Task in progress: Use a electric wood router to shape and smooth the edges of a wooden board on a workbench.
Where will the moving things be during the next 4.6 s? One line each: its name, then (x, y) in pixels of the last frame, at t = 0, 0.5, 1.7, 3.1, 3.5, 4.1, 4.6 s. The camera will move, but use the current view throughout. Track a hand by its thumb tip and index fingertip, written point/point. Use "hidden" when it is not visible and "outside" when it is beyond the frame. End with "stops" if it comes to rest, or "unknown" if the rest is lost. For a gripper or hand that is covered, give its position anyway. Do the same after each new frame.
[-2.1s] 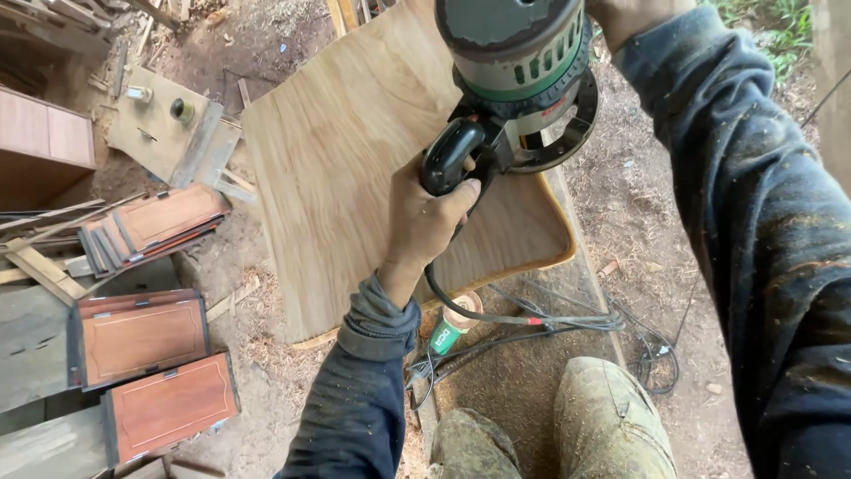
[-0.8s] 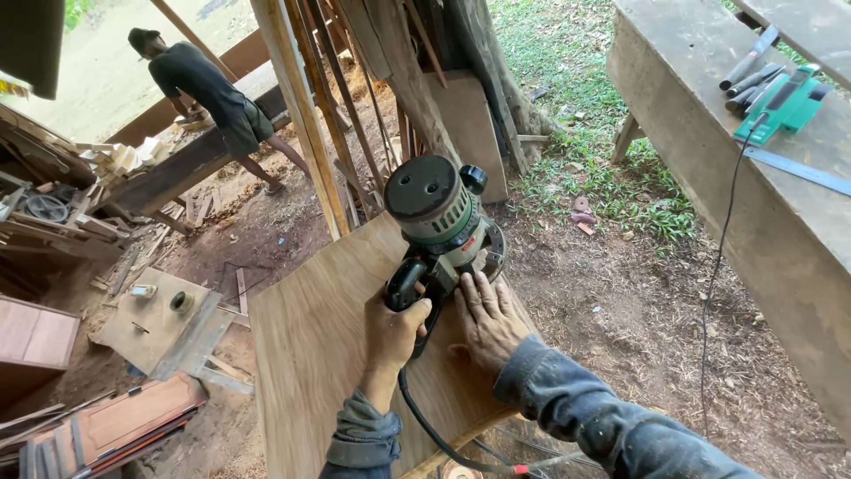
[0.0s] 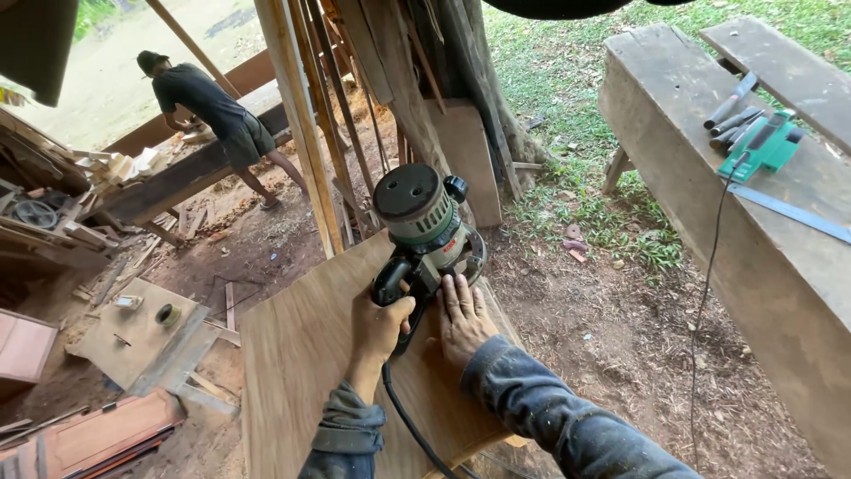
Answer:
right hand: (427, 340)/(444, 288) (432, 320)/(437, 280) (418, 336)/(434, 289) (433, 338)/(440, 299) (430, 329)/(440, 297) (430, 331)/(440, 296) (428, 338)/(440, 294)

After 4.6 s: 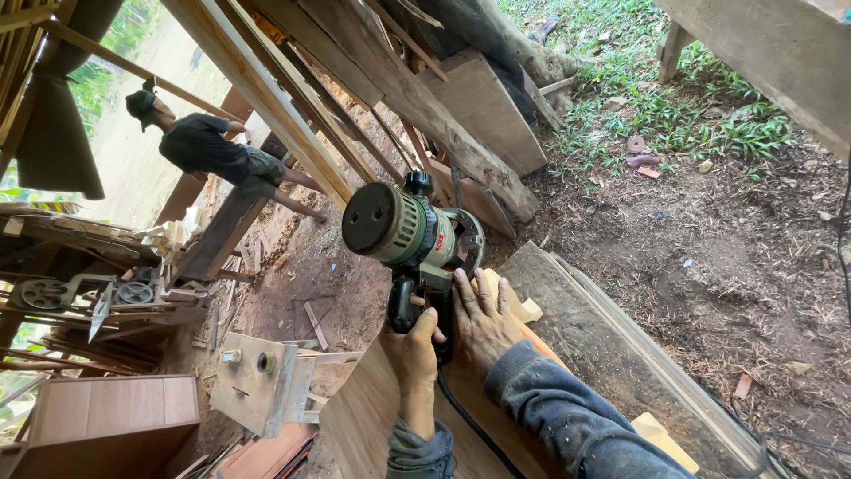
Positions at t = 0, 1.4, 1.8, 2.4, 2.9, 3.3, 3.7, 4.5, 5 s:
green and black electric wood router: (410, 238) (399, 254) (397, 260) (394, 264) (388, 270) (382, 275) (378, 279) (367, 291) (360, 297)
left hand: (430, 309)/(423, 302) (423, 320)/(419, 316) (420, 324)/(417, 320) (417, 329)/(415, 323) (413, 335)/(409, 330) (406, 343)/(402, 339) (401, 347)/(397, 343) (392, 357)/(389, 354) (386, 362)/(383, 359)
right hand: (460, 332)/(458, 283) (477, 329)/(455, 287) (480, 333)/(451, 289) (487, 327)/(458, 281) (485, 317)/(466, 285) (487, 315)/(468, 285) (489, 315)/(469, 286) (497, 313)/(472, 284) (494, 309)/(471, 282)

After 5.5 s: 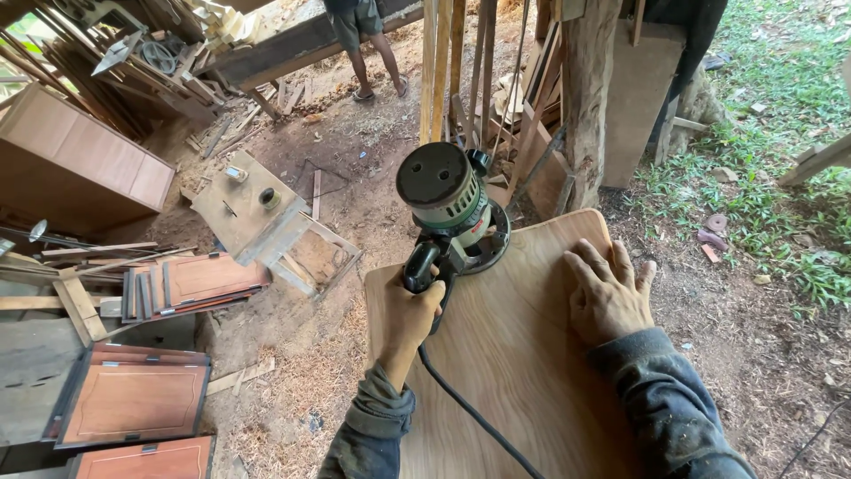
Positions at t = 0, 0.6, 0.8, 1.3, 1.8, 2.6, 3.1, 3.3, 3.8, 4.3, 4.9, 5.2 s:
green and black electric wood router: (448, 208) (437, 211) (434, 211) (424, 217) (414, 220) (398, 227) (391, 231) (389, 232) (383, 234) (380, 236) (383, 233) (379, 240)
left hand: (440, 282)/(437, 276) (430, 286)/(427, 281) (428, 287)/(426, 284) (421, 291)/(417, 284) (413, 294)/(408, 287) (399, 301)/(395, 296) (394, 304)/(389, 300) (394, 305)/(389, 300) (391, 305)/(387, 302) (390, 305)/(387, 302) (392, 299)/(389, 294) (387, 304)/(384, 300)
right hand: (580, 292)/(569, 254) (583, 290)/(571, 253) (585, 292)/(572, 253) (588, 289)/(575, 251) (590, 287)/(576, 250) (592, 286)/(578, 251) (595, 286)/(580, 249) (596, 285)/(581, 250) (600, 285)/(583, 249) (602, 285)/(586, 248) (463, 286)/(459, 250) (449, 296)/(444, 251)

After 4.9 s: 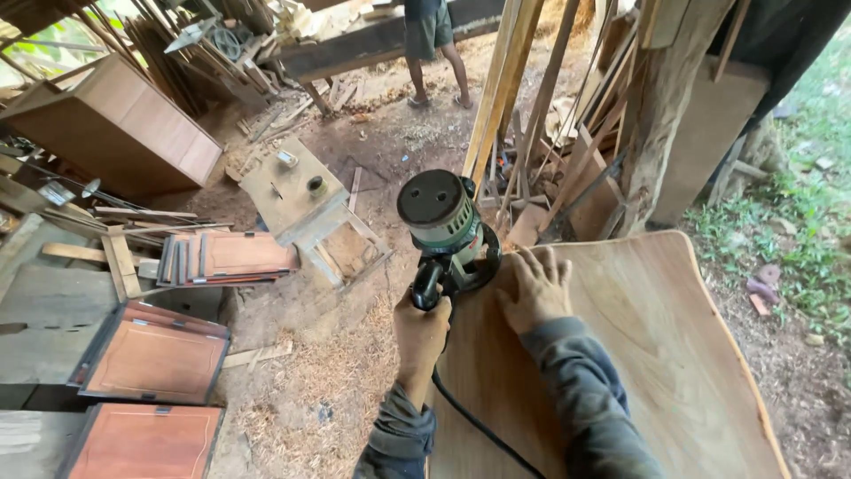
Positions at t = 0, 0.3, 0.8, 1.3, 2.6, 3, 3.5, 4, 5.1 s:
green and black electric wood router: (444, 232) (439, 238) (429, 234) (427, 232) (415, 233) (414, 234) (408, 239) (406, 245) (405, 268)
left hand: (445, 298)/(442, 293) (439, 303)/(437, 298) (438, 307)/(432, 300) (437, 303)/(433, 299) (433, 303)/(431, 299) (435, 306)/(431, 298) (438, 308)/(432, 305) (439, 314)/(434, 311) (442, 343)/(436, 337)
right hand: (515, 296)/(515, 259) (499, 303)/(500, 258) (506, 307)/(495, 254) (500, 313)/(473, 266) (484, 317)/(463, 276) (486, 319)/(457, 276) (487, 318)/(459, 275) (491, 301)/(472, 261) (495, 268)/(480, 236)

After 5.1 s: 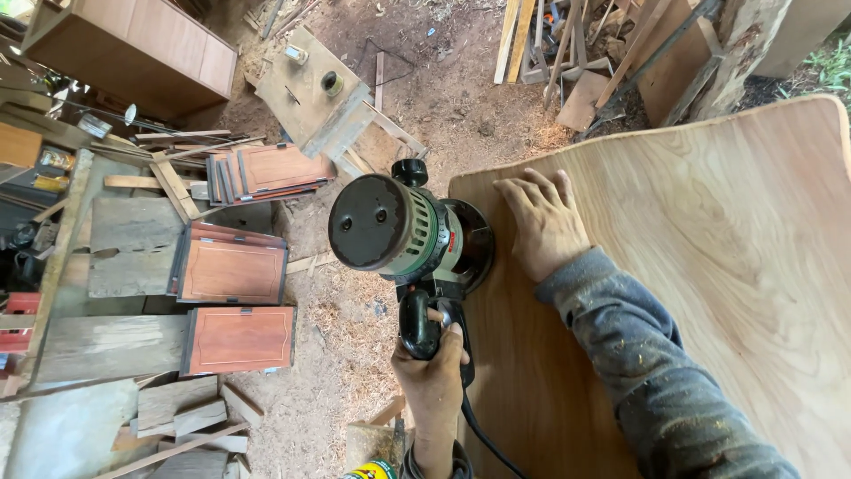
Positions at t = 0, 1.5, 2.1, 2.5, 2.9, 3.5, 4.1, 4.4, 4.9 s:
green and black electric wood router: (406, 239) (399, 307) (399, 337) (410, 342) (421, 350) (438, 363) (459, 369) (483, 373) (512, 383)
left hand: (456, 328)/(449, 322) (452, 404)/(441, 396) (455, 427)/(445, 421) (466, 431)/(456, 426) (476, 443)/(468, 434) (494, 462)/(485, 452) outside/(503, 471) outside outside
right hand: (523, 223)/(501, 183) (591, 361)/(591, 281) (739, 457)/(759, 382) (793, 452)/(849, 379) (794, 441)/outside (778, 439)/(843, 366) (732, 417)/(744, 359) (549, 323)/(531, 269) (533, 315)/(512, 282)

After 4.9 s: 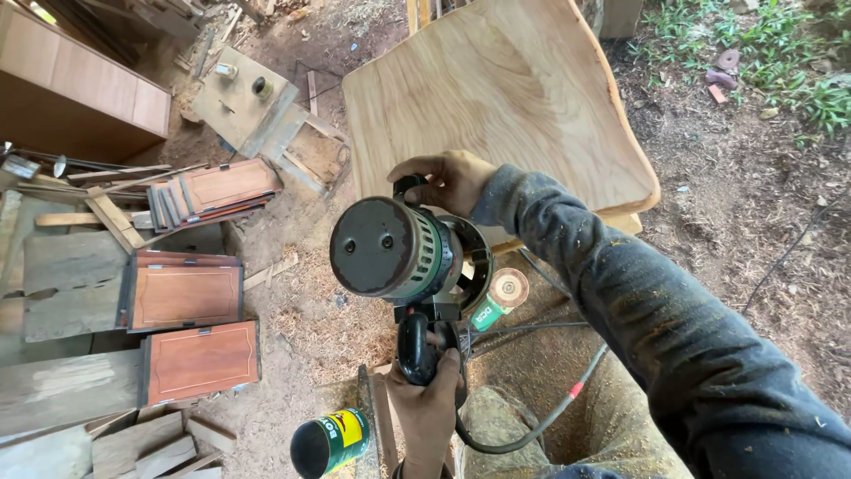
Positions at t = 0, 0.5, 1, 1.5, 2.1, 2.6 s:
green and black electric wood router: (406, 255) (415, 249) (435, 241) (452, 237) (481, 219) (513, 209)
left hand: (453, 355)/(443, 344) (456, 353)/(446, 341) (468, 348)/(461, 338) (478, 347)/(471, 336) (496, 336)/(489, 322) (516, 327)/(512, 311)
right hand: (409, 198)/(392, 180) (428, 188)/(412, 172) (452, 179)/(438, 159) (473, 175)/(459, 154) (512, 158)/(498, 133) (551, 146)/(537, 120)

